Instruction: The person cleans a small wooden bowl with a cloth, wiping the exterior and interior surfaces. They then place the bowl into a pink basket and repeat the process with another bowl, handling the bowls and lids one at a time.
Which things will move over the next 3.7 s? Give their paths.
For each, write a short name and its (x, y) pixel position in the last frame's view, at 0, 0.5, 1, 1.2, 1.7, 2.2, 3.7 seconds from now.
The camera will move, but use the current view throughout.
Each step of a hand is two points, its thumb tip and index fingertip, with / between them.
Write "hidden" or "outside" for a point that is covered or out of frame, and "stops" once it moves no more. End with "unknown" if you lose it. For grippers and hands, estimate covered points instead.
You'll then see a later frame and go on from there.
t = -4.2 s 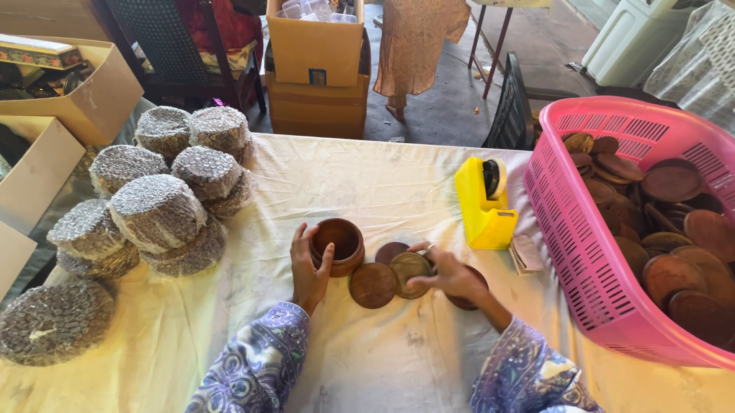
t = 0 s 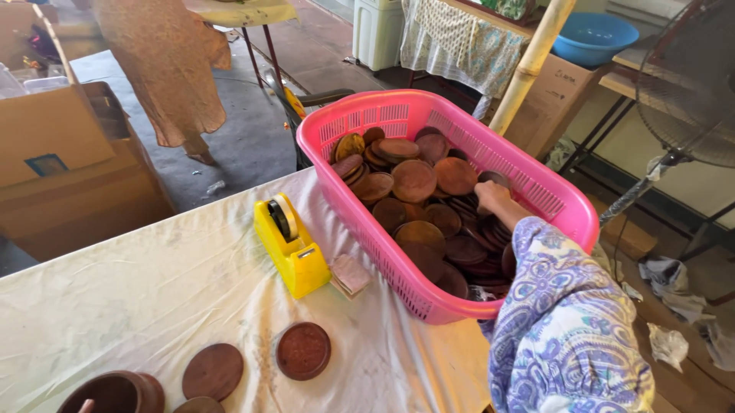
dark rimmed wooden disc: (493, 182) (491, 191) (504, 177) (484, 138) (176, 354) (72, 397) (93, 368)
dark brown wooden disc: hidden hidden hidden hidden hidden (216, 322) (181, 347)
right hand: (483, 211)/(483, 198) (501, 189)/(503, 177) (508, 168)/(508, 157) (500, 149)/(509, 137) (175, 331)/(194, 324) (182, 312)/(213, 294) (195, 341)/(191, 328)

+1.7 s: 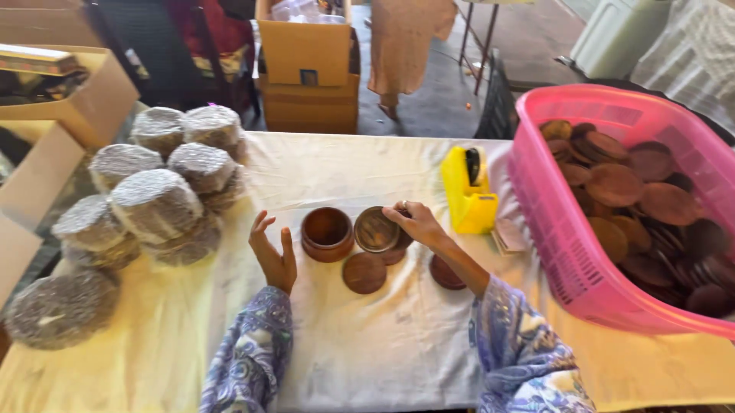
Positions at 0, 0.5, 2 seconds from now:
dark rimmed wooden disc: (376, 228) (324, 220) (325, 215)
left hand: (288, 230)/(275, 219) (302, 228)/(295, 217) (344, 216)/(329, 201)
right hand: (384, 211)/(390, 216) (382, 206)/(400, 206) (394, 224)/(394, 214)

